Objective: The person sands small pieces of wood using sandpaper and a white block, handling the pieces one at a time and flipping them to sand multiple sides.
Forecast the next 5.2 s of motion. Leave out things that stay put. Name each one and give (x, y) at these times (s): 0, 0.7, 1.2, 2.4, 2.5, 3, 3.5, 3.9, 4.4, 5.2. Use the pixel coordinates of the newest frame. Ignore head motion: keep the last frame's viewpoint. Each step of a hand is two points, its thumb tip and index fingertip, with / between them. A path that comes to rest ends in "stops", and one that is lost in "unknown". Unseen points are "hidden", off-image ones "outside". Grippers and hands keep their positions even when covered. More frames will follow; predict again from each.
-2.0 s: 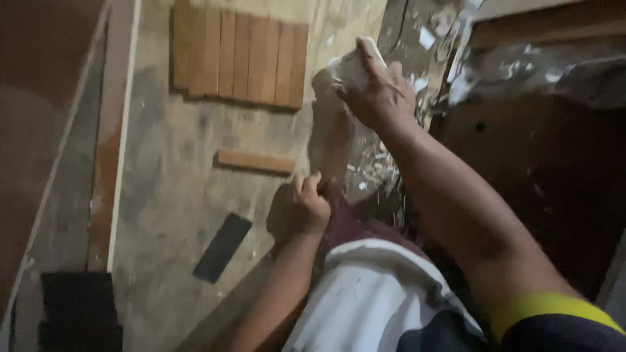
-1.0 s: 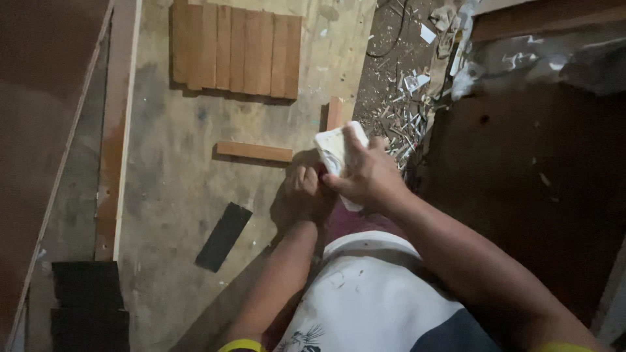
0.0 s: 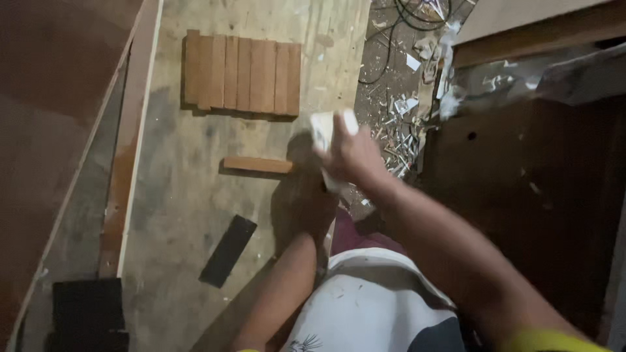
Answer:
white cloth-wrapped block: (334, 147) (343, 118) (395, 145) (314, 128) stops
short reddish wood piece: (328, 166) (331, 159) (276, 171) (310, 236) (293, 270) outside outside stops
short reddish wood piece: (257, 165) (257, 165) (257, 165) (257, 165) (257, 165) (257, 165) (252, 167) (281, 207) (280, 229) (365, 198)
narrow dark strip: (235, 254) (235, 254) (235, 254) (235, 254) (235, 254) (235, 254) (230, 250) (247, 241) (269, 241) (339, 195)
narrow dark strip: (222, 247) (222, 247) (222, 247) (222, 247) (222, 247) (222, 247) (220, 244) (236, 246) (264, 263) (225, 220)
left hand: (334, 183)/(325, 184) (331, 172)/(317, 182) (289, 208)/(271, 202) (329, 282)/(311, 259) (285, 278)/(283, 264) outside (226, 271)/(200, 257) (249, 262)/(237, 255) (267, 270)/(266, 273) (237, 219)/(231, 213)
right hand: (309, 150)/(338, 118) (319, 119)/(346, 90) (427, 119)/(361, 123) (365, 257)/(356, 237) (356, 295)/(338, 269) (313, 199)/(317, 197) (268, 174)/(251, 159) (276, 227)/(268, 216) (277, 232)/(280, 238) (343, 210)/(346, 211)

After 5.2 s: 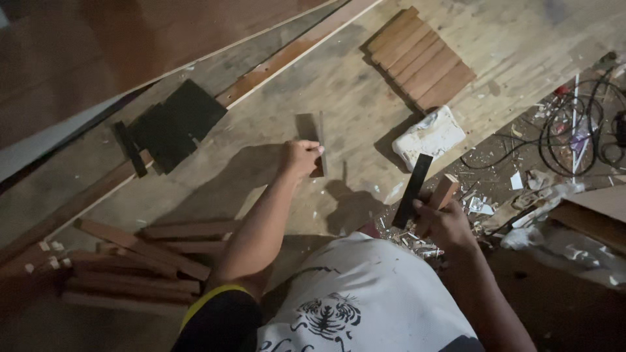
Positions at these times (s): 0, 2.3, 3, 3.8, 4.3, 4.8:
short reddish wood piece: (437, 202) (441, 202) (463, 211) (509, 234) (529, 245) (508, 242)
narrow dark strip: (413, 191) (414, 192) (434, 205) (465, 218) (502, 248) (506, 243)
left hand: (320, 151)/(318, 144) (165, 205)/(163, 208) (431, 191)/(436, 183) (450, 201)/(475, 174) (465, 240)/(486, 201) (483, 258)/(507, 211)
right hand: (409, 200)/(411, 203) (418, 210)/(416, 211) (425, 216)/(425, 211) (485, 243)/(492, 217) (517, 272)/(538, 229) (491, 272)/(538, 245)

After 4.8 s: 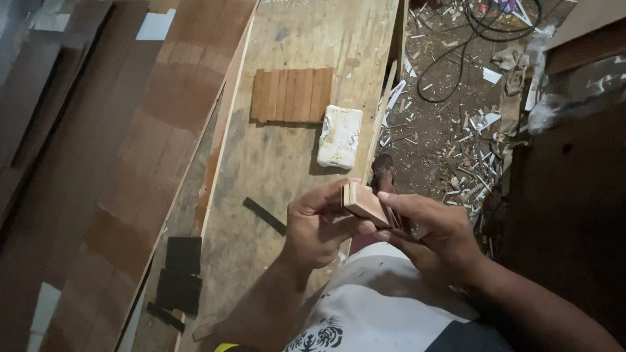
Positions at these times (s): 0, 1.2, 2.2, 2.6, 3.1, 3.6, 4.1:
short reddish wood piece: (368, 205) (363, 207) (364, 211) (371, 224) (358, 216) (347, 196) (351, 199)
left hand: (371, 227)/(355, 182) (374, 225)/(361, 186) (360, 192)/(343, 168) (350, 214)/(356, 175) (342, 212)/(347, 181) (340, 194)/(334, 172) (351, 205)/(337, 171)
right hand: (380, 235)/(380, 193) (371, 241)/(369, 204) (370, 223)/(359, 204) (386, 228)/(363, 225) (386, 222)/(365, 214) (380, 236)/(380, 213) (379, 236)/(377, 217)

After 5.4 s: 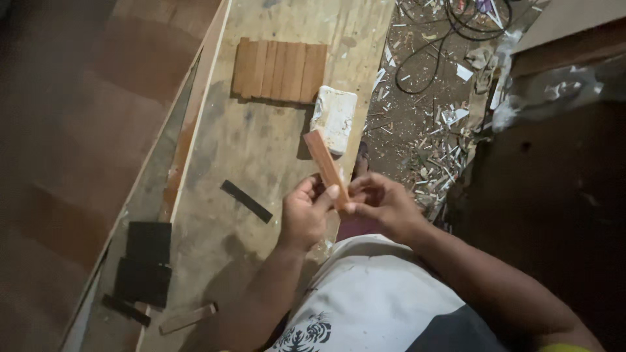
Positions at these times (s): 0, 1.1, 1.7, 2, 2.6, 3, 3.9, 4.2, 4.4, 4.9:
white cloth-wrapped block: (333, 119) (392, 165) (440, 178) (428, 175) (410, 161) (362, 150) (337, 148) (393, 74) (354, 141) (354, 161)
short reddish wood piece: (327, 171) (322, 155) (330, 155) (339, 149) (339, 144) (330, 143) (324, 147) (327, 138) (329, 145) (337, 133)
left hand: (334, 189)/(328, 173) (317, 170)/(309, 156) (325, 170)/(314, 159) (333, 166)/(322, 154) (336, 165)/(324, 153) (326, 161)/(318, 152) (311, 166)/(311, 170) (319, 161)/(315, 157) (326, 157)/(319, 161) (326, 161)/(327, 157)
right hand: (350, 209)/(351, 184) (421, 169)/(402, 168) (446, 163)/(390, 156) (421, 165)/(370, 160) (440, 153)/(378, 156) (348, 158)/(369, 108) (328, 152)/(332, 108) (359, 116)/(369, 74) (341, 144)/(365, 93) (333, 166)/(359, 129)

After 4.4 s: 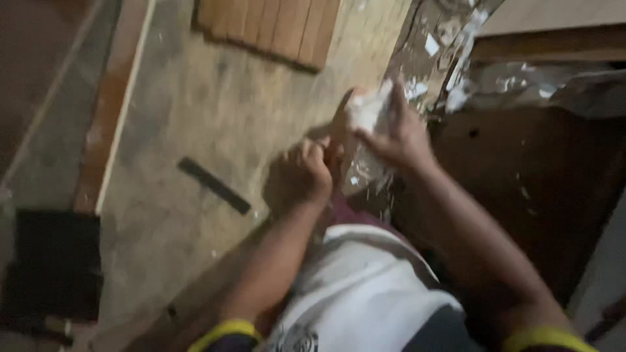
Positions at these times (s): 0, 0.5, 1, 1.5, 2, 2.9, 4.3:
white cloth-wrapped block: (372, 125) (362, 146) (360, 132) (359, 124) (360, 123) (348, 122) (353, 134)
short reddish wood piece: (341, 125) (350, 110) (351, 112) (352, 107) (344, 119) (344, 116) (345, 109)
left hand: (337, 141)/(323, 142) (332, 144)/(331, 137) (332, 147)/(334, 145) (319, 135)/(324, 138) (313, 140)/(318, 149) (336, 151)/(328, 149) (325, 143)/(332, 147)
right hand: (357, 127)/(402, 69) (342, 152)/(373, 108) (339, 117)/(369, 91) (336, 116)/(369, 87) (335, 111)/(371, 89) (325, 107)/(353, 93) (330, 111)/(367, 88)

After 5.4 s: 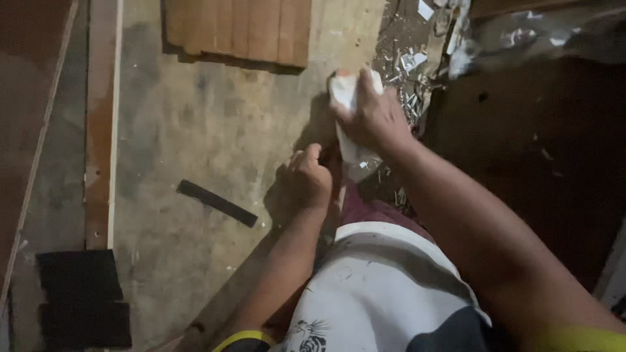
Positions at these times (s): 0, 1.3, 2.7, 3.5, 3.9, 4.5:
white cloth-wrapped block: (355, 115) (442, 207) (388, 94) (381, 65) (391, 74) (392, 55)
short reddish wood piece: (337, 112) (351, 134) (354, 143) (351, 123) (352, 119) (354, 116)
left hand: (313, 162)/(318, 161) (348, 178)/(342, 160) (327, 159)/(331, 163) (343, 139)/(338, 138) (343, 136)/(333, 147) (345, 137)/(334, 147)
right hand: (328, 120)/(360, 87) (441, 192)/(436, 181) (351, 104)/(393, 77) (341, 56)/(379, 34) (350, 73)/(384, 55) (348, 52)/(385, 37)

